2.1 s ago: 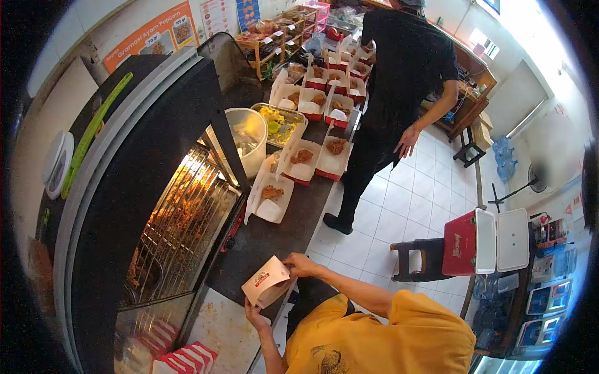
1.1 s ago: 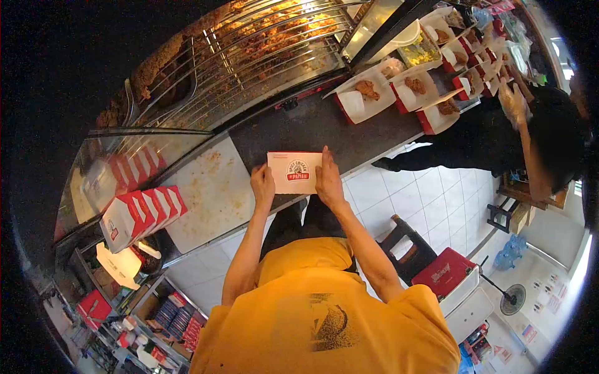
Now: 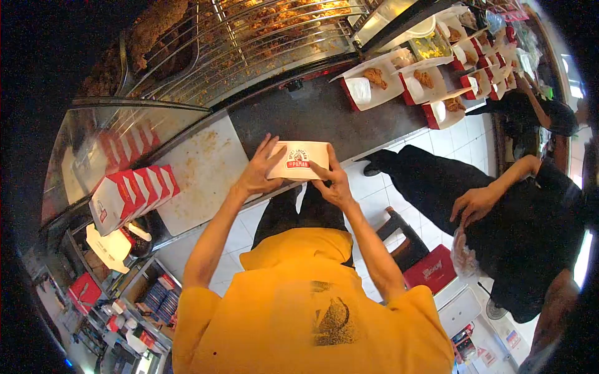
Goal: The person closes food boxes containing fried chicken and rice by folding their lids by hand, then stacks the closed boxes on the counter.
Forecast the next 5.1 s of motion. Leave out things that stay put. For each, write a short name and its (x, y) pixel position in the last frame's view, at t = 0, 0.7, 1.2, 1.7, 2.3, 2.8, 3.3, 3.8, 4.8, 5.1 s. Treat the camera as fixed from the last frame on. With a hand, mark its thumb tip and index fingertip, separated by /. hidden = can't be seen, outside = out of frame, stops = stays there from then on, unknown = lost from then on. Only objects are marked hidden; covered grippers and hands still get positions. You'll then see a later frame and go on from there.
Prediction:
red and white chicken box: (299, 161) (298, 152) (265, 135) (271, 127) stops
red and white chicken box: (369, 84) (369, 84) (369, 84) (369, 84) (369, 85) (356, 111) (376, 129) (366, 132) (369, 134) (370, 135)
sliding glass door of the food warmer: (117, 150) (117, 150) (117, 150) (123, 142) (221, 57) (289, 40) stops
left hand: (282, 181)/(286, 149) (275, 175)/(276, 161) (239, 163)/(227, 149) (170, 110)/(143, 129) (339, 42)/(279, 48) (332, 139)/(322, 139) (329, 135)/(322, 123) (337, 148)/(332, 141) (361, 140)/(347, 117) (360, 163)/(346, 123)
right hand: (316, 178)/(312, 162) (328, 169)/(325, 157) (306, 152)/(295, 138) (361, 129)/(358, 121) (392, 87)/(397, 81) (388, 112)/(381, 98) (406, 107)/(405, 95) (395, 128)/(393, 119) (378, 133)/(375, 110) (392, 148)/(374, 123)

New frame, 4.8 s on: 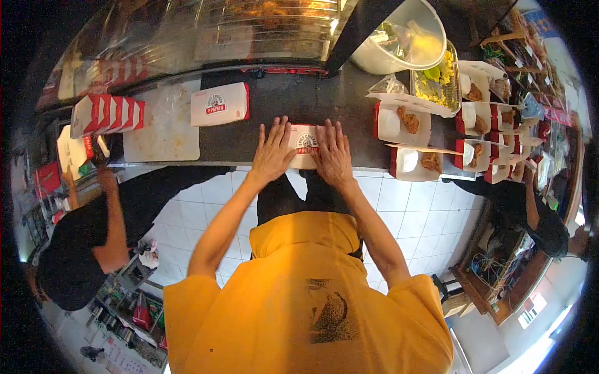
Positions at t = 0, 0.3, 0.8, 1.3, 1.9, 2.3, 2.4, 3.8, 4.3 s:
red and white chicken box: (303, 147) (304, 149) (308, 147) (308, 145) (208, 118) (212, 103) stops
red and white chicken box: (417, 163) (417, 163) (417, 163) (417, 163) (417, 163) (417, 163) (423, 166) (341, 150) (338, 151)
left hand: (294, 150)/(287, 122) (284, 171)/(285, 127) (287, 167)/(291, 148) (284, 167)/(289, 149) (193, 153)/(192, 135) (196, 145)/(191, 133) (276, 156)/(277, 148) (304, 151)/(305, 145) (312, 162)/(314, 149)
right hand: (315, 151)/(321, 126) (325, 172)/(314, 138) (328, 166)/(329, 154) (331, 167)/(329, 153) (243, 132)/(234, 112) (326, 128)/(334, 116) (430, 160)/(437, 157) (392, 160)/(391, 152) (376, 166)/(380, 155)

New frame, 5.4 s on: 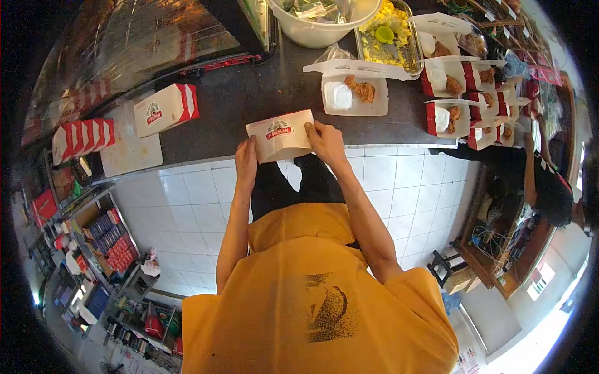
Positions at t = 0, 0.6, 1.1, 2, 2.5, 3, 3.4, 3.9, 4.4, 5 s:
red and white chicken box: (282, 136) (286, 135) (283, 136) (279, 132) (261, 134) (263, 138) (264, 137) (262, 138) (268, 139) (268, 138)
left hand: (252, 140)/(257, 144) (255, 141)/(256, 139) (255, 139)/(255, 139) (250, 138)/(253, 135) (233, 137)/(239, 138) (235, 139)/(243, 139) (237, 138)/(244, 138) (236, 138)/(242, 138) (243, 139)/(229, 125) (252, 161)/(247, 122)
right hand: (308, 124)/(312, 132) (308, 121)/(314, 116) (310, 124)/(306, 124) (311, 130)/(312, 124) (307, 133)/(309, 124) (300, 129)/(303, 130) (300, 128)/(296, 132) (296, 134)/(298, 137) (296, 134)/(304, 115) (289, 155)/(272, 130)

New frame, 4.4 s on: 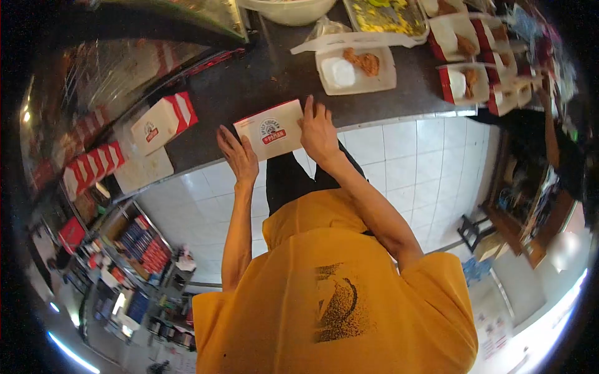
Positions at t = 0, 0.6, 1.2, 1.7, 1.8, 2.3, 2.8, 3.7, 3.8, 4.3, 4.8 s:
red and white chicken box: (271, 131) (269, 132) (275, 128) (267, 128) (260, 129) (140, 135) (145, 131) stops
red and white chicken box: (356, 68) (356, 68) (356, 68) (356, 68) (356, 68) (356, 68) (354, 67) (325, 100) (325, 103) (324, 102) (324, 111)
left hand: (244, 138)/(227, 126) (258, 158)/(244, 119) (263, 150)/(257, 135) (258, 155)/(252, 134) (250, 159)/(244, 137) (147, 160)/(134, 152) (302, 91)/(298, 78) (273, 103)/(272, 95) (280, 109)/(278, 99) (283, 104)/(285, 98) (296, 115)/(286, 103)
right hand: (298, 123)/(304, 101) (294, 147)/(271, 124) (310, 137)/(303, 129) (296, 140)/(288, 129) (289, 142)/(282, 131) (160, 142)/(148, 132) (387, 83)/(392, 70) (378, 105)/(373, 93) (366, 109)/(368, 97) (364, 113)/(361, 106) (356, 107)/(363, 97)

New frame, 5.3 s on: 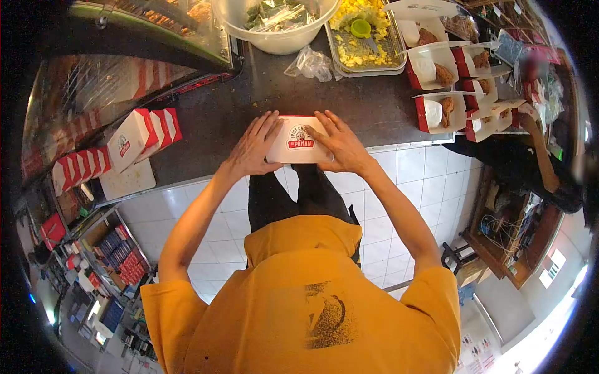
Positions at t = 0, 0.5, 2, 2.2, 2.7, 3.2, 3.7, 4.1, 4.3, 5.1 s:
red and white chicken box: (171, 126) (171, 126) (171, 126) (171, 126) (153, 152) (154, 152) (170, 120) stops
red and white chicken box: (159, 129) (159, 129) (159, 129) (159, 129) (151, 149) (149, 148) (156, 122) stops
red and white chicken box: (131, 139) (131, 139) (131, 139) (131, 139) (130, 156) (136, 148) (140, 126) stops
red and white chicken box: (299, 139) (302, 146) (106, 173) (110, 149) (111, 151) (120, 140) (115, 134) stops
red and white chicken box: (441, 112) (441, 112) (441, 112) (441, 112) (441, 112) (441, 112) (441, 112) (426, 114) (377, 121) (371, 125)
left hand: (282, 164)/(280, 119) (285, 168)/(282, 136) (120, 204)/(104, 189) (116, 177)/(106, 165) (106, 171)/(107, 161) (125, 154)/(134, 137) (138, 154)/(153, 146) (279, 126)/(282, 123) (335, 122)/(329, 120) (329, 123)/(327, 115)
right hand: (320, 164)/(308, 128) (321, 165)/(316, 148) (137, 177)/(114, 160) (134, 160)/(123, 145) (127, 162)/(118, 143) (139, 151)/(145, 130) (354, 123)/(362, 120) (393, 123)/(396, 122) (390, 140)/(390, 139) (399, 131)/(400, 121)

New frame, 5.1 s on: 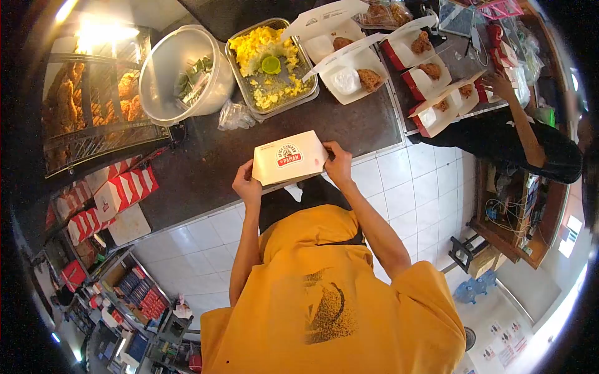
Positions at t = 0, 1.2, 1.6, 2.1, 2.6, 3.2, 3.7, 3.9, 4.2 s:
red and white chicken box: (290, 158) (287, 163) (288, 163) (287, 165) (285, 166) (185, 205) (148, 213) stops
left hand: (255, 165)/(252, 159) (279, 170)/(263, 146) (278, 185)/(272, 147) (277, 186)/(275, 171) (267, 190)/(271, 173) (195, 217)/(187, 213) (162, 211)/(162, 213) (167, 215)/(166, 215) (291, 134)/(291, 132)
right hand: (326, 154)/(324, 144) (303, 161)/(302, 137) (313, 176)/(296, 151) (315, 179)/(311, 168) (322, 183)/(315, 173) (214, 210)/(206, 200) (211, 210)/(208, 201) (345, 114)/(352, 109) (385, 78)/(394, 72)

